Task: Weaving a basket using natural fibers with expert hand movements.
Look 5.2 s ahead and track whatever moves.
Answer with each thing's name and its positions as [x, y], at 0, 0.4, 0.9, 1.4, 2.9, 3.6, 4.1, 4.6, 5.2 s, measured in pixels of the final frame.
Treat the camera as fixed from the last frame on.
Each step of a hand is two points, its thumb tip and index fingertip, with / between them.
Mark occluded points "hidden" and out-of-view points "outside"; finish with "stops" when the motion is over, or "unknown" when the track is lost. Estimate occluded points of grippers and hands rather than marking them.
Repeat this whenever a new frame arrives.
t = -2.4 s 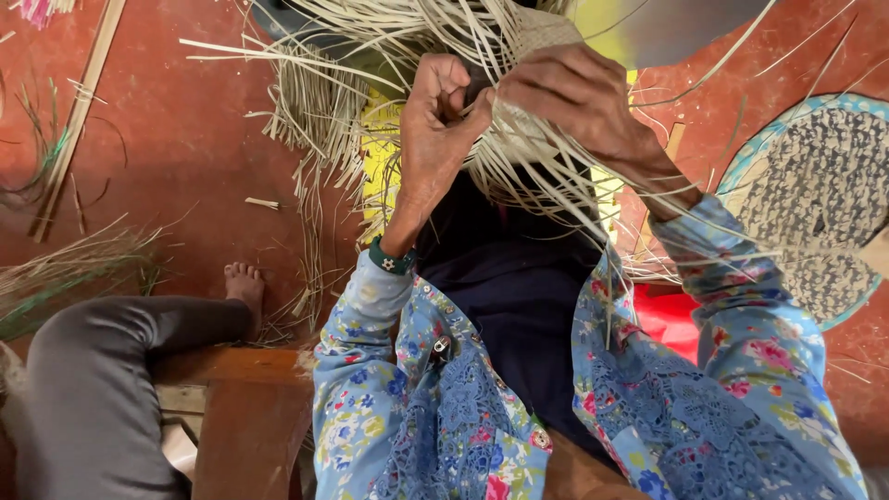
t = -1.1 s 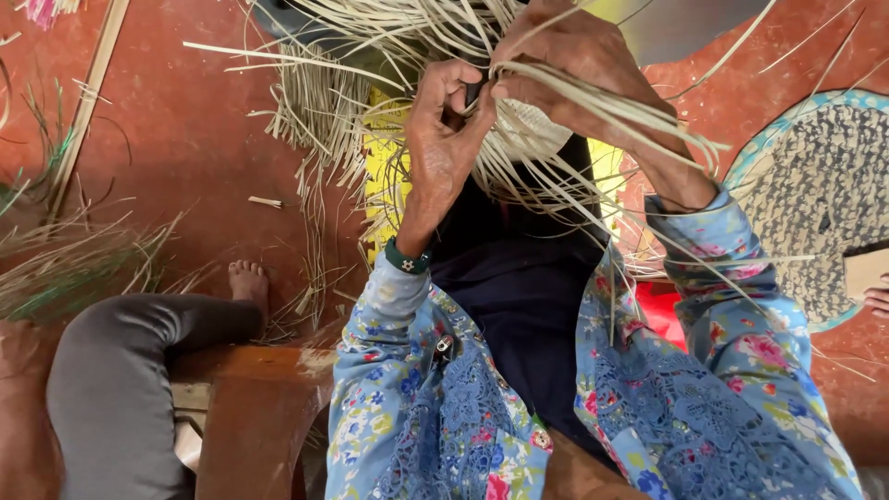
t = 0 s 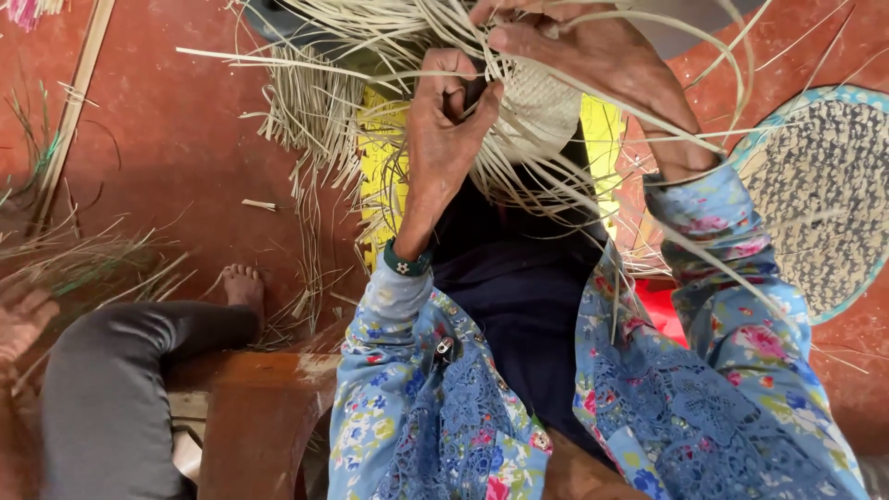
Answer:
left hand: [498, 88]/[473, 83] [493, 84]/[473, 84] [498, 80]/[476, 81] [510, 82]/[467, 78] [515, 82]/[472, 47] [512, 78]/[452, 16] [515, 78]/[442, 25] [517, 79]/[473, 81] [510, 85]/[478, 73]
right hand: [491, 38]/[477, 27] [490, 66]/[498, 64] [521, 90]/[516, 82] [509, 32]/[510, 35] [518, 43]/[509, 44] [542, 60]/[511, 49] [575, 84]/[537, 49] [527, 61]/[525, 56] [530, 52]/[495, 70]

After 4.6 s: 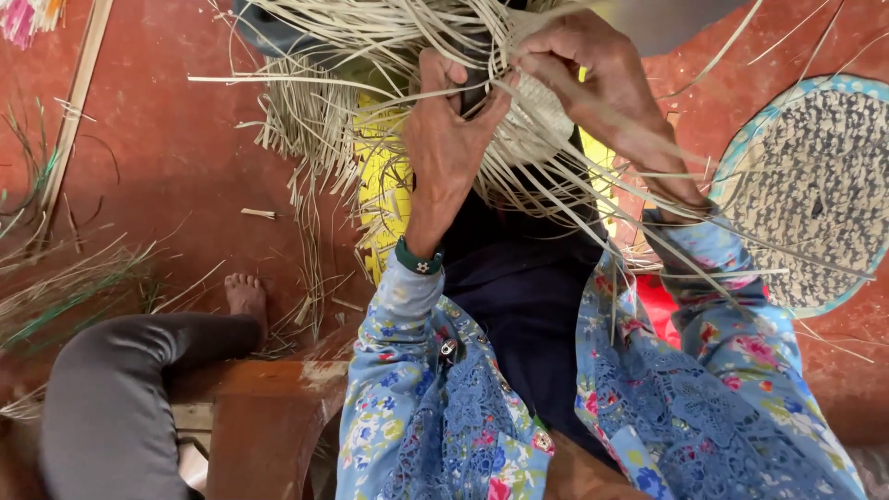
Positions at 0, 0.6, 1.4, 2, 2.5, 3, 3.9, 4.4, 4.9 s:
partly woven straw basket: [514, 83] [508, 88] [505, 85] [506, 84] [507, 87] [504, 87] [502, 85] [503, 89] [494, 97]
left hand: [506, 82]/[462, 86] [500, 89]/[467, 78] [511, 86]/[423, 48] [490, 71]/[452, 80] [497, 79]/[453, 80] [496, 73]/[452, 82] [488, 63]/[453, 81] [485, 86]/[452, 83] [473, 102]/[453, 91]
right hand: [516, 65]/[513, 59] [518, 56]/[483, 74] [495, 81]/[483, 99] [524, 36]/[510, 46] [504, 58]/[504, 64] [499, 70]/[506, 60] [507, 81]/[504, 59] [510, 105]/[497, 70] [495, 106]/[486, 76]

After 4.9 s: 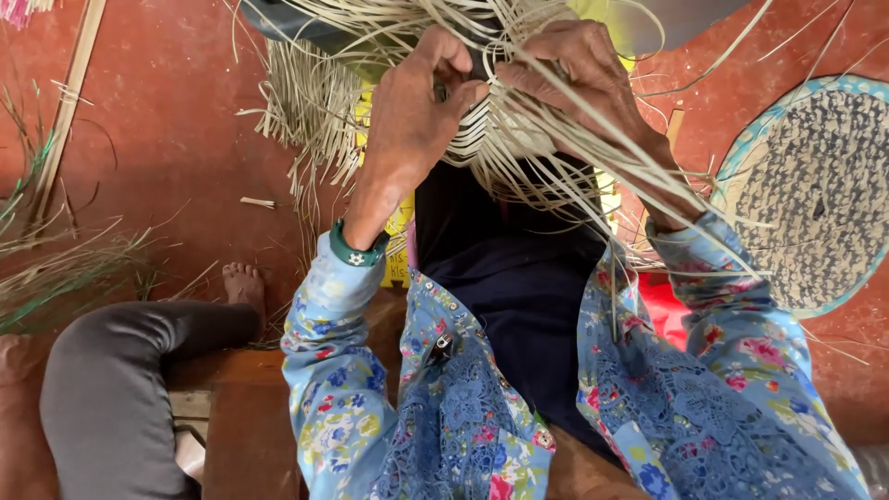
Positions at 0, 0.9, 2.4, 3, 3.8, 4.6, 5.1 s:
left hand: [483, 88]/[464, 76] [475, 92]/[470, 62] [496, 82]/[465, 83] [493, 82]/[469, 75] [505, 71]/[479, 71] [503, 69]/[462, 82] [502, 65]/[473, 76]
right hand: [507, 93]/[499, 61] [485, 74]/[481, 54] [490, 39]/[506, 43] [515, 79]/[511, 80] [505, 40]/[508, 21] [505, 57]/[509, 51] [531, 86]/[518, 71]

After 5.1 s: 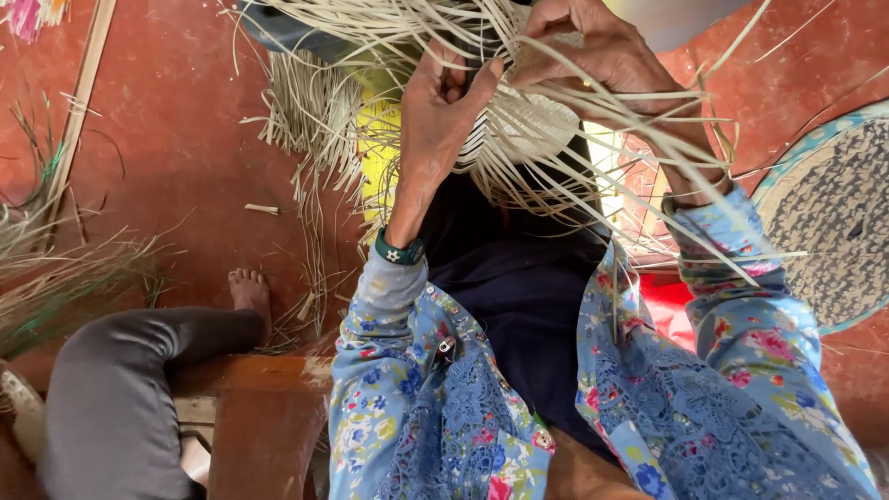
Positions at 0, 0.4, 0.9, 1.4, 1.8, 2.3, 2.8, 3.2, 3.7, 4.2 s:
left hand: [496, 73]/[468, 85] [504, 78]/[477, 72] [504, 72]/[493, 47] [508, 71]/[478, 79] [509, 70]/[462, 73] [508, 71]/[484, 63] [507, 69]/[486, 62] [506, 70]/[493, 50] [515, 73]/[482, 59] [509, 67]/[478, 61]
right hand: [525, 93]/[511, 79] [512, 49]/[494, 53] [547, 76]/[533, 58] [497, 38]/[495, 23] [515, 18]/[496, 31] [519, 30]/[510, 50] [520, 39]/[516, 49] [523, 38]/[491, 34] [515, 71]/[505, 81] [608, 7]/[584, 35]

